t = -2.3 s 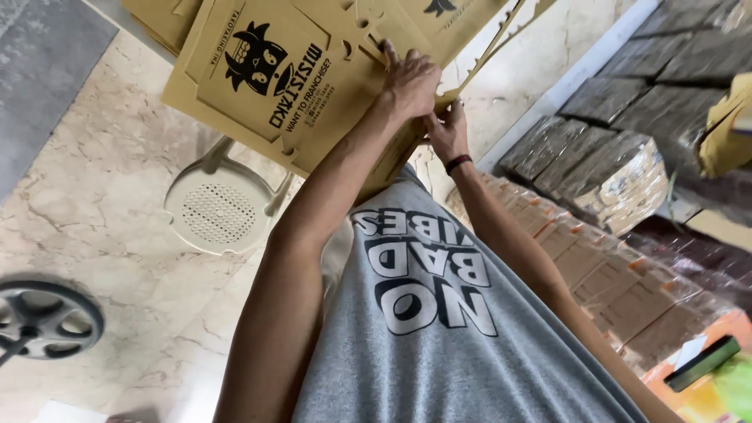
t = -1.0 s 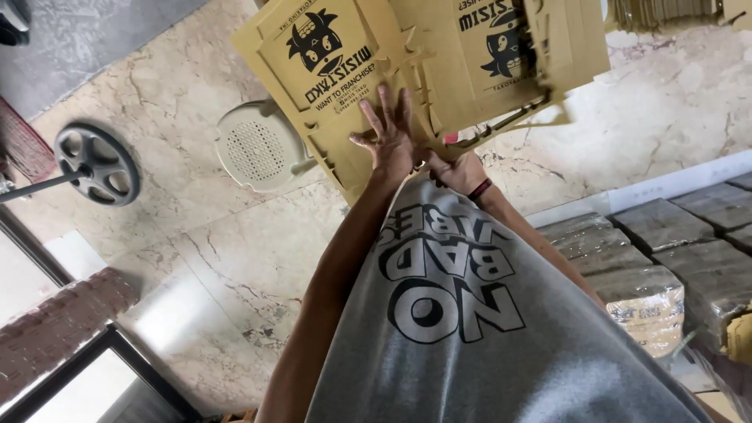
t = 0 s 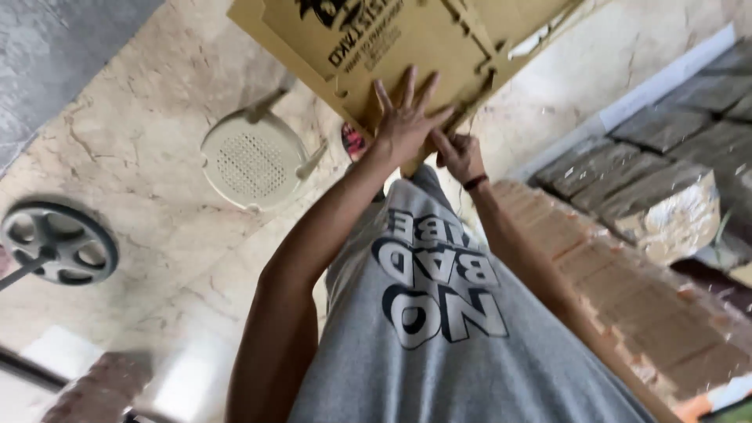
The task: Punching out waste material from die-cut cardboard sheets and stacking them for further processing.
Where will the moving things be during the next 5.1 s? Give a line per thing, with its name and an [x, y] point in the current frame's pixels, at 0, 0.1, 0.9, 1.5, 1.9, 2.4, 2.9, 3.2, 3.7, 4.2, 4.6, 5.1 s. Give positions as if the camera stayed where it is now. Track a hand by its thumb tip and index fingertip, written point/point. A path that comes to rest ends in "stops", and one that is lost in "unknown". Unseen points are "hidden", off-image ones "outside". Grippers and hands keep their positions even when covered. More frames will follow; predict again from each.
bunch of die-cut cardboard sheet frames: [435, 12] [441, 53] [410, 48] [427, 33] [435, 22] [437, 7] [432, 1] outside outside outside outside outside
left hand: [404, 131]/[454, 107] [405, 139]/[453, 112] [415, 128]/[452, 85] [426, 131]/[470, 94] [438, 135]/[475, 90] [454, 136]/[475, 78] [463, 143]/[469, 60] [460, 139]/[469, 59] [453, 125]/[471, 60] [499, 143]/[483, 134] [499, 134]/[483, 125] [491, 123]/[488, 127]
right hand: [433, 135]/[436, 165] [432, 139]/[434, 166] [421, 162]/[417, 183] [452, 156]/[437, 177] [463, 145]/[447, 161] [462, 143]/[444, 165] [460, 140]/[452, 159] [464, 137]/[447, 168] [458, 147]/[446, 158] [451, 163]/[444, 172] [594, 101]/[591, 91] outside

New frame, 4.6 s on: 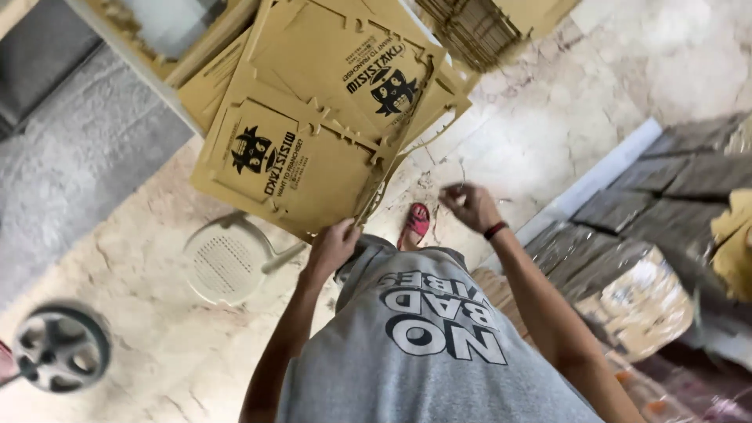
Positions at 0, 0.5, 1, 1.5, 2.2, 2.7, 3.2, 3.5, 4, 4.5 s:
bunch of die-cut cardboard sheet frames: [323, 115] [304, 112] [311, 113] [312, 117] [315, 118] [306, 123] [307, 118] [306, 119] [275, 99] [323, 118]
left hand: [362, 229]/[358, 223] [356, 221]/[359, 224] [343, 229]/[342, 221] [334, 237]/[328, 233] [311, 238]/[277, 239] [276, 228]/[260, 199] [275, 232]/[266, 201] [266, 227]/[261, 202] [200, 219]/[199, 181] [276, 211]/[270, 194]
right hand: [438, 200]/[438, 192] [431, 90]/[420, 81] [424, 52]/[422, 47] [443, 54]/[441, 47] [416, 78]/[412, 62] [372, 38]/[359, 12] [372, 27]/[346, 26] [366, 14]/[340, 22] outside [399, 33]/[371, 30]

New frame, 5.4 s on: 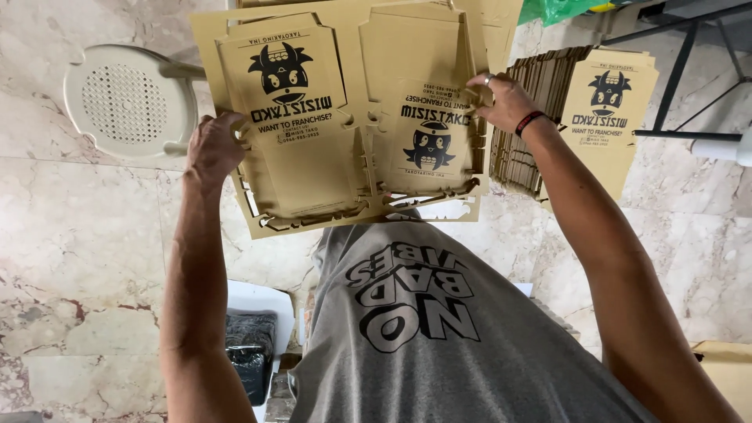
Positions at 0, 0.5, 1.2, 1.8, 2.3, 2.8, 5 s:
bunch of die-cut cardboard sheet frames: [358, 115] [359, 113] [363, 100] [381, 116] [399, 121] [399, 130] [425, 117]
left hand: [241, 145]/[249, 116] [236, 148]/[249, 115] [211, 127]/[236, 102] [251, 143]/[267, 117] [243, 132]/[274, 115] [272, 147]/[288, 125] [260, 124]/[272, 94]
right hand: [473, 113]/[468, 88] [473, 118]/[462, 90] [503, 100]/[494, 71] [500, 131]/[489, 101] [524, 114]/[516, 90] [513, 140]/[508, 113] unknown

